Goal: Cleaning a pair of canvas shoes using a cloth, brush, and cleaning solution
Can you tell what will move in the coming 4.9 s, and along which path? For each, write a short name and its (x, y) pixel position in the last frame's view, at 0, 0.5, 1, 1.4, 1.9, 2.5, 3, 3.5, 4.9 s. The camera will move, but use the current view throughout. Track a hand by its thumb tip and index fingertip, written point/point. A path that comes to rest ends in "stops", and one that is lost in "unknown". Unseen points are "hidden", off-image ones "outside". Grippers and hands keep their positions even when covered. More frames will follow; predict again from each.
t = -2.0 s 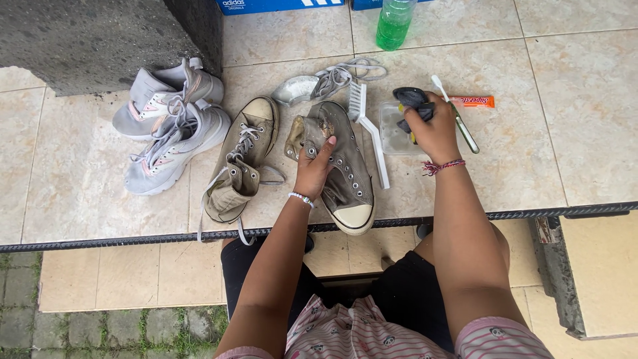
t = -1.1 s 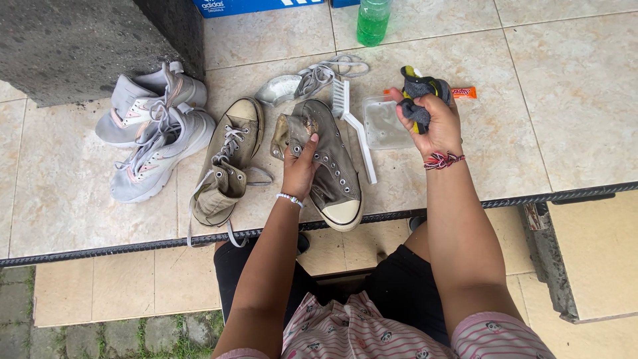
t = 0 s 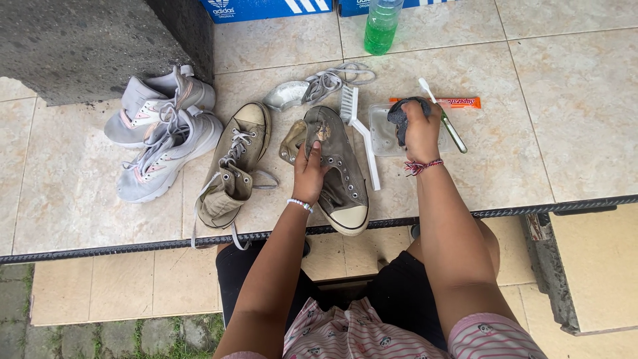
olive canvas high-top shoe without laces: (334, 170) (320, 182) (327, 201) (328, 193) (326, 189) (321, 216) (320, 196) (325, 186) (322, 186)
yellow and grey cloth: (407, 116) (382, 112) (324, 166) (342, 154) (365, 158) (328, 138) (331, 159) (358, 140) (362, 149)
left hand: (315, 142)/(322, 138) (298, 159)/(299, 151) (318, 149)/(320, 149) (325, 155)/(325, 146) (314, 153)/(314, 146) (288, 149)/(310, 142) (286, 144)/(307, 143) (316, 139)/(311, 165) (292, 165)/(303, 180)
right hand: (407, 104)/(411, 107) (387, 105)/(386, 96) (333, 170)/(336, 159) (371, 135)/(359, 132) (358, 135)/(366, 133) (304, 172)/(289, 143) (351, 171)/(339, 161) (381, 124)/(379, 120) (391, 136)/(367, 125)

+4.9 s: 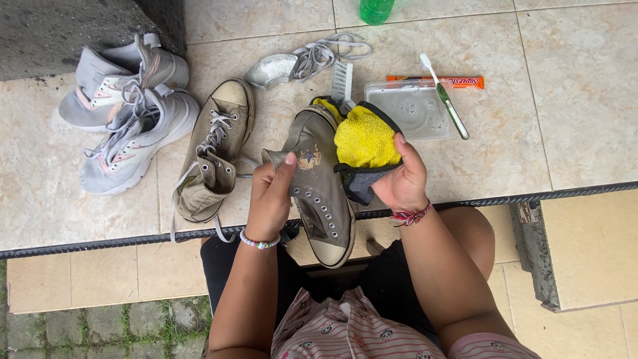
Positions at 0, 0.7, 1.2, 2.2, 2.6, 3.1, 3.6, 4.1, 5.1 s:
olive canvas high-top shoe without laces: (318, 184) (322, 204) (322, 183) (319, 185) (322, 185) (316, 184) (318, 182) (318, 183) (315, 162)
yellow and grey cloth: (364, 145) (339, 139) (352, 149) (342, 118) (352, 138) (482, 85) (418, 101) (414, 96) (418, 91)
left hand: (283, 160)/(296, 178) (299, 137)/(319, 137) (295, 141)/(310, 135) (288, 146)/(311, 141) (285, 151)/(306, 142) (291, 132)/(306, 132) (319, 145)/(316, 145) (319, 147)/(317, 143) (418, 75)/(420, 72)
right hand: (399, 131)/(371, 117) (320, 182)/(313, 156) (371, 147)/(358, 162) (328, 143)/(320, 130) (373, 126)/(343, 136) (452, 92)/(516, 41) (401, 113)/(412, 88) (405, 117)/(408, 89) (451, 84)/(438, 76)

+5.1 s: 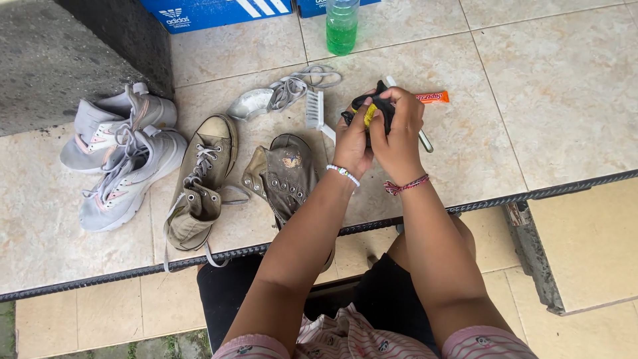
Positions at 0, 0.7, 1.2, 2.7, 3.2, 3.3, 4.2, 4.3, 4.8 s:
olive canvas high-top shoe without laces: (289, 184) (289, 184) (289, 184) (289, 184) (289, 184) (296, 225) (284, 219) (284, 209) (280, 224)
yellow and grey cloth: (373, 113) (374, 117) (369, 118) (286, 210) (288, 191) (295, 169) (336, 142) (360, 131) (335, 157)
left hand: (371, 99)/(373, 96) (371, 97)/(379, 110) (367, 108)/(374, 110) (270, 179)/(277, 170) (277, 186)/(286, 175) (280, 186)/(286, 181) (268, 200)/(282, 192) (263, 201)/(275, 193) (271, 222)/(279, 232)
right hand: (399, 105)/(388, 99) (385, 103)/(370, 98) (371, 107)/(366, 83) (278, 216)/(263, 201) (271, 199)/(274, 175) (290, 172)/(300, 144) (328, 148)/(342, 115) (358, 128)/(371, 103) (337, 153)/(344, 125)

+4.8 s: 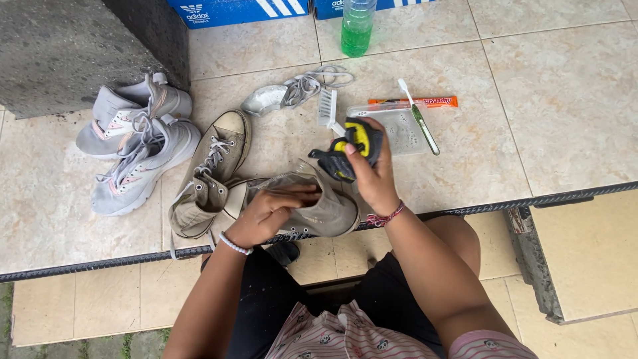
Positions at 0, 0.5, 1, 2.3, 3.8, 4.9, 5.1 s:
olive canvas high-top shoe without laces: (299, 207) (290, 211) (285, 199) (280, 203) (285, 156) (288, 167) (288, 172)
yellow and grey cloth: (352, 149) (352, 151) (317, 153) (326, 187) (301, 180) (300, 158) (281, 134)
left hand: (289, 207)/(295, 218) (333, 203)/(323, 205) (299, 157)/(299, 176) (302, 200)/(309, 198) (275, 182)/(266, 196) (268, 172)/(267, 149) (284, 180)/(286, 161)
right hand: (354, 145)/(362, 119) (346, 151)/(381, 125) (320, 161)/(318, 136) (321, 182)/(329, 162) (292, 191)/(302, 161) (295, 160)/(297, 142) (288, 150)/(279, 128)

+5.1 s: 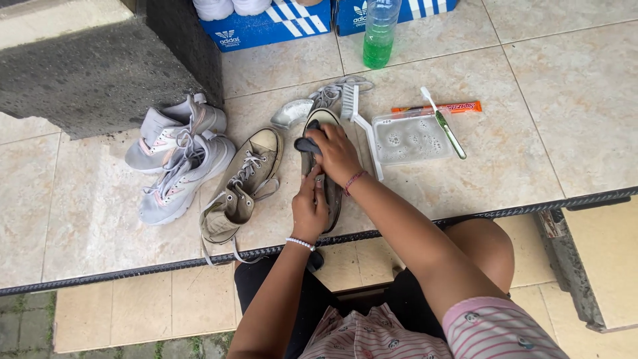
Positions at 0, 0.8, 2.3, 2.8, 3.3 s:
yellow and grey cloth: (310, 142) (328, 126) (405, 87) (365, 86) (370, 88)
left hand: (317, 184)/(318, 166) (334, 207)/(324, 189) (353, 238)/(341, 203) (346, 225)/(323, 207) (341, 225)/(317, 209)
right hand: (318, 156)/(309, 136) (322, 135)/(317, 114) (401, 98)/(423, 73) (367, 87)/(368, 63) (365, 125)/(365, 128)

